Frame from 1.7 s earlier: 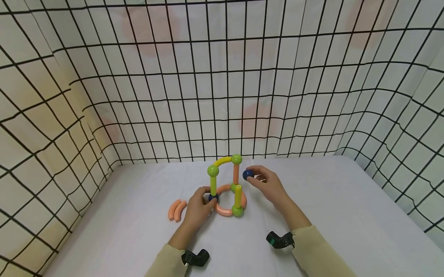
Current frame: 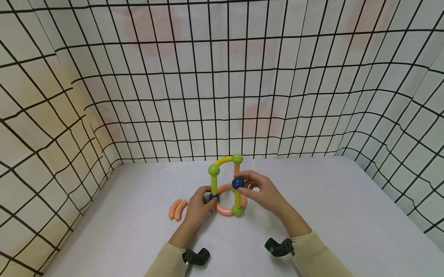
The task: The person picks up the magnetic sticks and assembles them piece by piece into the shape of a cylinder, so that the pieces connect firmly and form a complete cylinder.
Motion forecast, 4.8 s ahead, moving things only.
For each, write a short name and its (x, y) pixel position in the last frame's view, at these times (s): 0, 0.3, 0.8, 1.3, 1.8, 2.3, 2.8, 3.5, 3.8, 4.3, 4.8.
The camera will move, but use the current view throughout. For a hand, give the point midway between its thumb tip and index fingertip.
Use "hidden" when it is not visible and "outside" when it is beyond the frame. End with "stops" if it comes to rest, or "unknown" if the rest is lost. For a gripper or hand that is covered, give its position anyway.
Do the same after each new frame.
magnetic stick and ball frame: (228, 187) (228, 187) (228, 187) (228, 187) (228, 187) (227, 186) (229, 186) (238, 188) stops
left hand: (219, 193) (219, 193) (219, 193) (219, 192) (219, 192) (219, 192) (220, 192) (229, 190) stops
right hand: (239, 183) (239, 184) (240, 183) (251, 177) (241, 182) (239, 183) (243, 184) (251, 187) (254, 187) stops

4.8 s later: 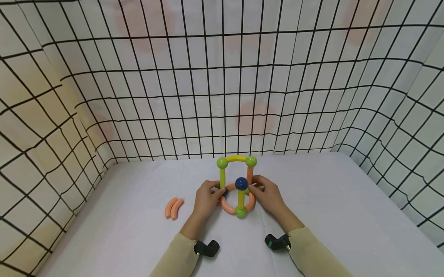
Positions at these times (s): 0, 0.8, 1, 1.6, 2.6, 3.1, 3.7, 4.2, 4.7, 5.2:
curved pink magnetic stick: (169, 206) (169, 206) (169, 206) (169, 206) (169, 206) (169, 206) (168, 207) (168, 207) (165, 202) (172, 192)
left hand: (228, 186) (225, 187) (224, 186) (213, 186) (179, 189) (174, 196) (176, 199) (176, 199) (173, 194) (177, 184)

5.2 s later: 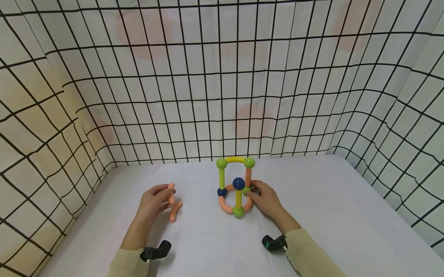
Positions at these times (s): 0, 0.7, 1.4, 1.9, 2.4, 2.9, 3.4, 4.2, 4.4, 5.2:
curved pink magnetic stick: (171, 194) (187, 190) (209, 183) (218, 180) (221, 178) stops
left hand: (176, 186) (191, 185) (210, 177) (220, 174) (222, 172) (222, 171) (223, 172) (216, 179) (217, 183) (224, 193)

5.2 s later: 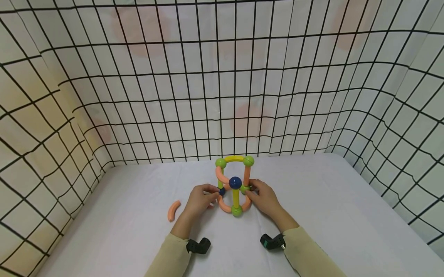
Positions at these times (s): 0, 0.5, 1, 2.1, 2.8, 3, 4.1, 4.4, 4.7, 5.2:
dark blue magnetic ball: (235, 183) (235, 183) (231, 181) (226, 178) (226, 179) (226, 178) (217, 170) (216, 168) (215, 166) (214, 164)
curved pink magnetic stick: (221, 176) (220, 177) (218, 173) (217, 168) (216, 169) (217, 168) (220, 157) (220, 156) (222, 155) (224, 155)
left hand: (222, 192) (224, 193) (225, 193) (228, 198) (234, 204) (234, 204) (223, 193) (221, 191) (218, 190) (216, 188)
right hand: (248, 187) (248, 186) (248, 187) (248, 188) (247, 187) (247, 188) (245, 192) (244, 193) (243, 194) (242, 196)

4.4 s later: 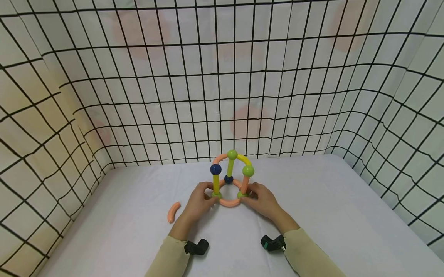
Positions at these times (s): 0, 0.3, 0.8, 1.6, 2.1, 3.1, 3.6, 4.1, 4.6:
curved pink magnetic stick: (172, 212) (172, 212) (172, 212) (172, 212) (172, 212) (172, 212) (173, 212) (174, 210) (179, 206)
left hand: (221, 192) (218, 191) (215, 190) (214, 188) (204, 191) (178, 199) (178, 206) (181, 205) (185, 199)

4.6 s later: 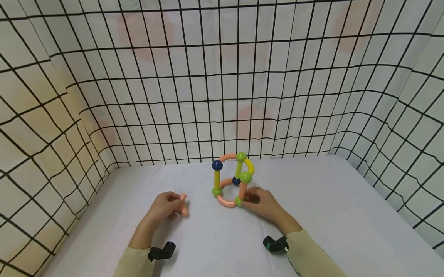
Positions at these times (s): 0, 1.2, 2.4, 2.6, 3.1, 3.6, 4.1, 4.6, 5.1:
curved pink magnetic stick: (182, 205) (215, 186) (223, 178) (223, 178) (224, 177) (225, 177) (225, 176) (225, 176) (228, 178)
left hand: (187, 199) (221, 182) (229, 174) (229, 174) (230, 173) (230, 173) (226, 180) (218, 185) (222, 189)

